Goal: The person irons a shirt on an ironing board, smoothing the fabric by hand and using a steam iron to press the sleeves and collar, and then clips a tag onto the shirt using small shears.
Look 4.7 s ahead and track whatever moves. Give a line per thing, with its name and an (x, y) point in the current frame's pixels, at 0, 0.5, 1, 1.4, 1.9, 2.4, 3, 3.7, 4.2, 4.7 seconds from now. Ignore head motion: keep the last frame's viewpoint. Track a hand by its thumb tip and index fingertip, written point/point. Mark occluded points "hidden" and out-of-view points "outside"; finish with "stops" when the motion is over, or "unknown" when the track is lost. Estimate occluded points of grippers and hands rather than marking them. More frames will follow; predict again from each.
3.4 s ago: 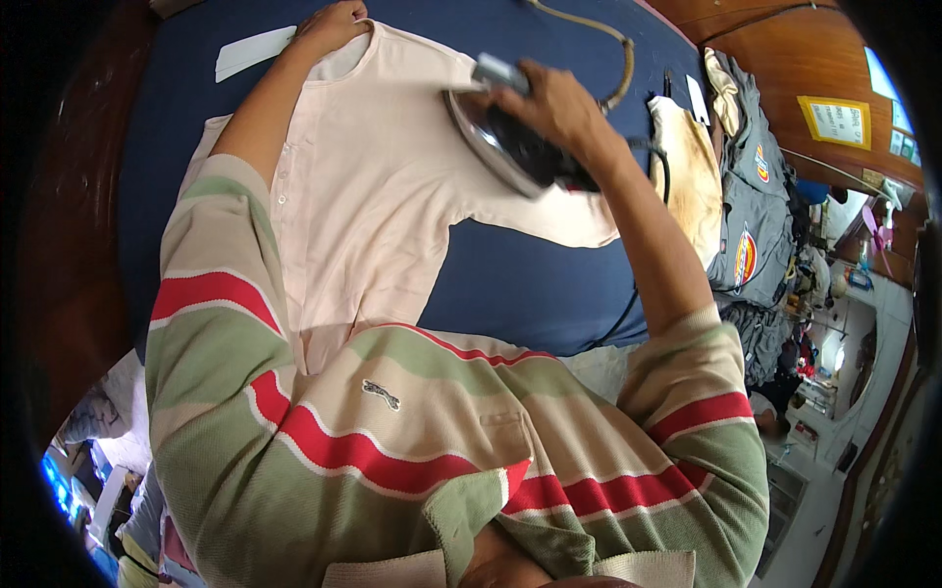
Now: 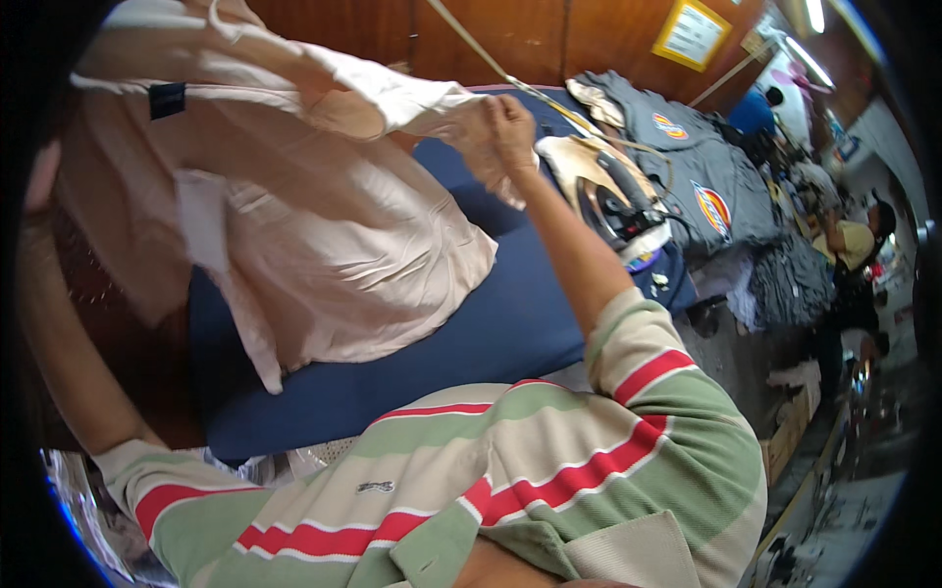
pale peach long-sleeved shirt: (316, 206) (331, 217) (370, 134) (308, 271) (309, 273) (321, 252) (347, 291) (339, 283) (336, 289) (340, 275)
white and navy hang tag: (203, 218) (212, 236) (207, 267) (311, 364) (285, 427) (282, 412) stops
right hand: (484, 103)/(482, 104) (501, 63)/(505, 73) (544, 104)/(540, 92) (502, 237)/(515, 216) (432, 302)/(422, 295) (504, 203)/(505, 206) (546, 231)/(547, 225) (552, 207)/(545, 196) (490, 244)/(498, 236) (567, 267)/(569, 252)

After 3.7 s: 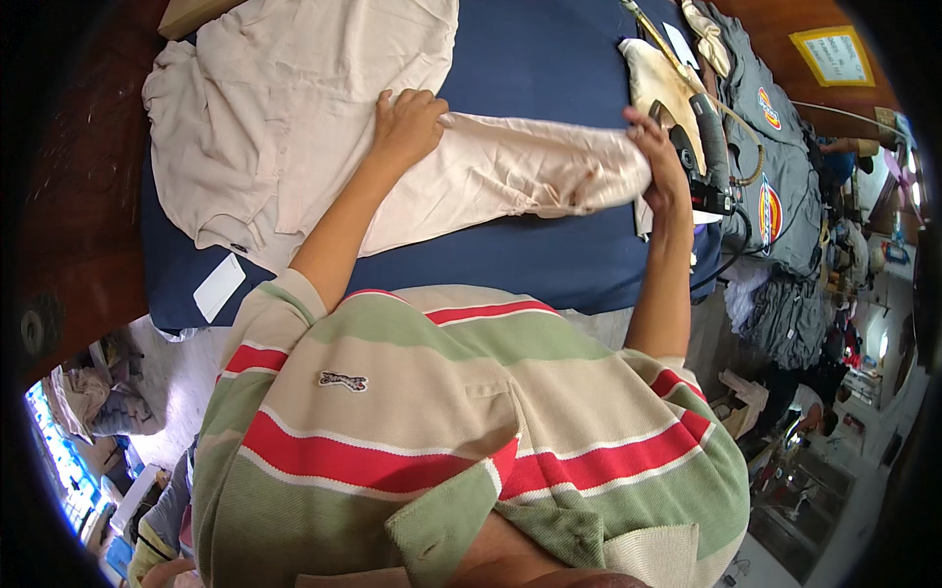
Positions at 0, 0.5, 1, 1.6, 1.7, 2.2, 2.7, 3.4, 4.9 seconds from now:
left hand: (432, 122)/(441, 112) (433, 121)/(433, 106) (455, 146)/(454, 123) (420, 218)/(418, 201) (444, 162)/(443, 143) (432, 111)/(427, 104) (493, 214)/(500, 193) (441, 152)/(435, 117) (437, 155)/(433, 112)
right hand: (629, 129)/(625, 110) (533, 131)/(546, 125) (609, 198)/(620, 184) (573, 142)/(577, 137) (569, 140)/(573, 141) (570, 132)/(581, 138) (551, 119)/(554, 104) (519, 153)/(532, 123) (695, 124)/(724, 113)

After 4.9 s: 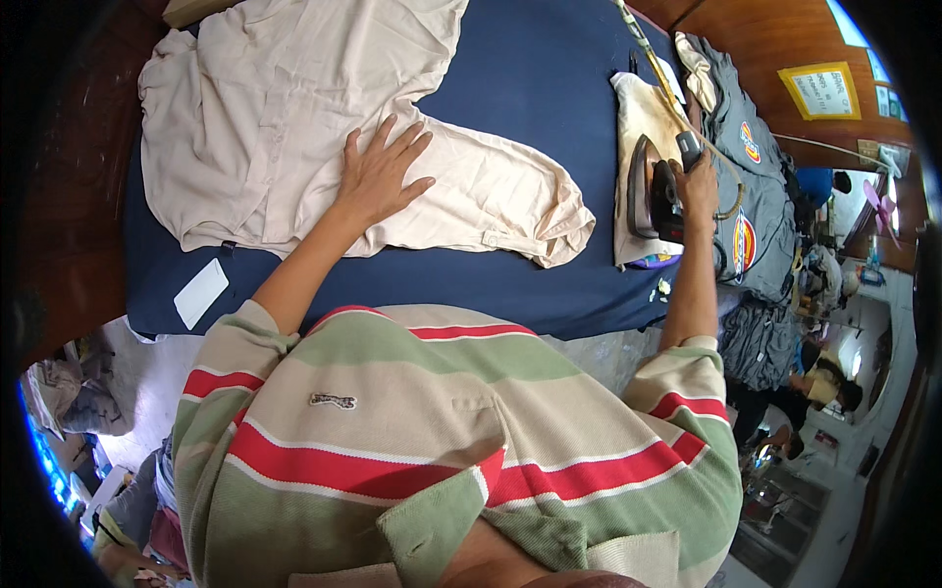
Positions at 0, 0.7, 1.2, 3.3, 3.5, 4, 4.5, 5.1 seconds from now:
pale peach long-sleeved shirt: (316, 125) (304, 112) (297, 122) (319, 146) (331, 169) stops
steam iron: (662, 191) (502, 172) (490, 159) (373, 244) (420, 209) (488, 173) (471, 220) (413, 222)
left hand: (425, 178)/(425, 134) (415, 112)/(422, 97) (397, 111)/(401, 102) (293, 244)/(266, 237) (394, 263)/(389, 251) (435, 258)/(437, 253) (312, 244)/(300, 256) (299, 239)/(296, 254)
right hand: (677, 159)/(706, 149) (508, 151)/(512, 119) (465, 118)/(499, 114) (348, 251)/(356, 206) (379, 208)/(394, 166) (450, 150)/(462, 114) (462, 231)/(459, 193) (393, 229)/(391, 189)

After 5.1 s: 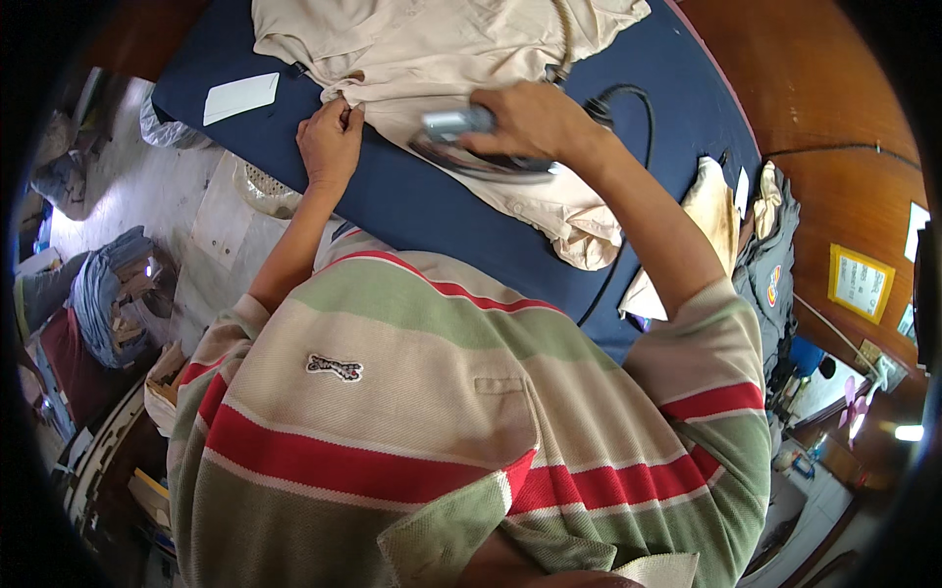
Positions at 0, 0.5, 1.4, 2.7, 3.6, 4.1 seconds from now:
pale peach long-sleeved shirt: (442, 59) (446, 58) (443, 40) (448, 26) (498, 46) (464, 72)
steam iron: (483, 150) (527, 175) (585, 140) (705, 239) (696, 119) (696, 119)
white and navy hang tag: (240, 97) (240, 97) (240, 97) (235, 99) (408, 81) hidden
left hand: (361, 108)/(347, 120) (360, 107)/(344, 122) (516, 74)/(531, 62) (439, 101)/(432, 114) (369, 132)/(360, 138) (287, 93)/(299, 67)
right hand: (464, 142)/(481, 110) (518, 200)/(524, 169) (564, 124)/(580, 106) (736, 209)/(760, 206) (580, 104)/(596, 92) (553, 287)/(554, 277)

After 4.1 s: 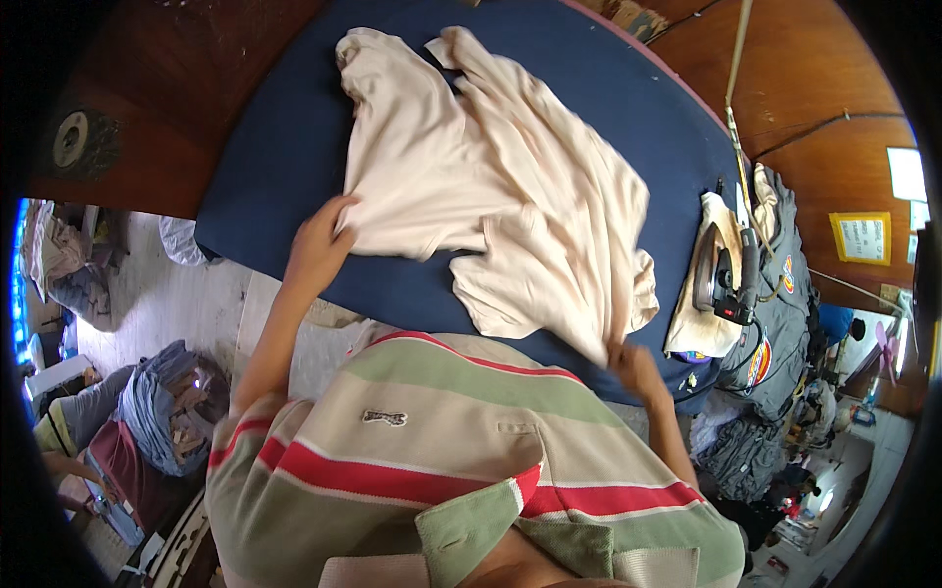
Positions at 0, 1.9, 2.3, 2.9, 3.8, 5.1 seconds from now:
pale peach long-sleeved shirt: (508, 191) (303, 522) (482, 139) (449, 147) (435, 183) (450, 173)
white and navy hang tag: hidden hidden hidden (274, 135) (282, 139) (234, 161)
right hand: (610, 351)/(607, 342) (757, 393)/(776, 380) (796, 97)/(793, 106) (632, 257)/(633, 263) (596, 207)/(613, 187) (569, 192)/(580, 171)

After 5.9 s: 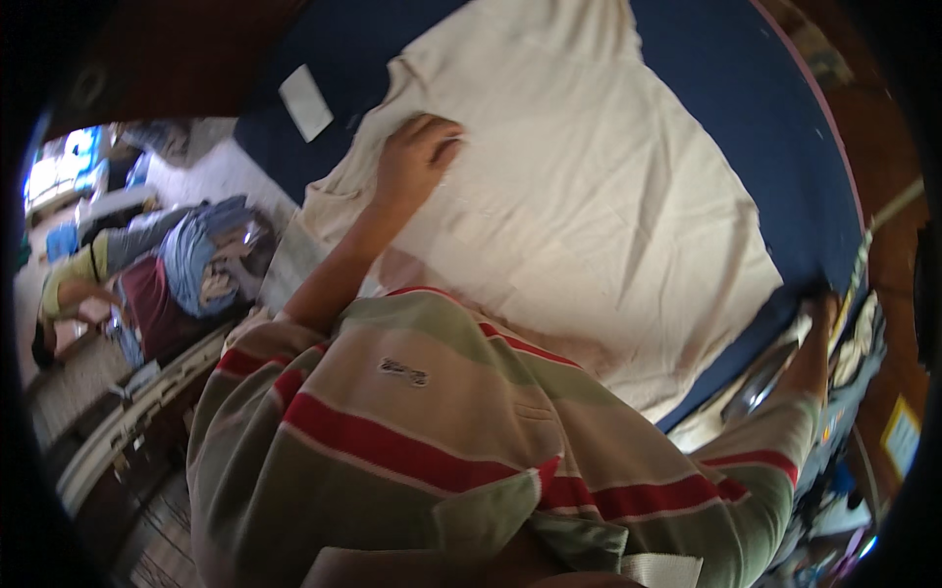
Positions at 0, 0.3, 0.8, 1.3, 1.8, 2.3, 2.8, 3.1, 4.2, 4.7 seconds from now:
pale peach long-sleeved shirt: (552, 206) (538, 196) (525, 198) (507, 197) stops
small black thread snips: hidden (813, 240) (604, 149) (484, 82) (488, 88) (483, 79) (484, 131) (480, 128) (498, 146) (506, 143)
left hand: (452, 145)/(457, 129) (448, 144)/(451, 134) (438, 115)/(438, 108) (440, 135)/(420, 122) (440, 143)/(427, 119) (429, 136)/(441, 114) (434, 141)/(446, 110) (438, 142)/(453, 110) (447, 138)/(458, 108) (451, 141)/(465, 114)
right hand: (807, 293)/(818, 286) (809, 235)/(814, 231) (586, 144)/(579, 156) (446, 100)/(445, 104) (447, 108)/(444, 110) (456, 87)/(449, 97) (472, 141)/(485, 134) (459, 136)/(476, 130) (508, 123)/(470, 142) (482, 143)/(493, 145)

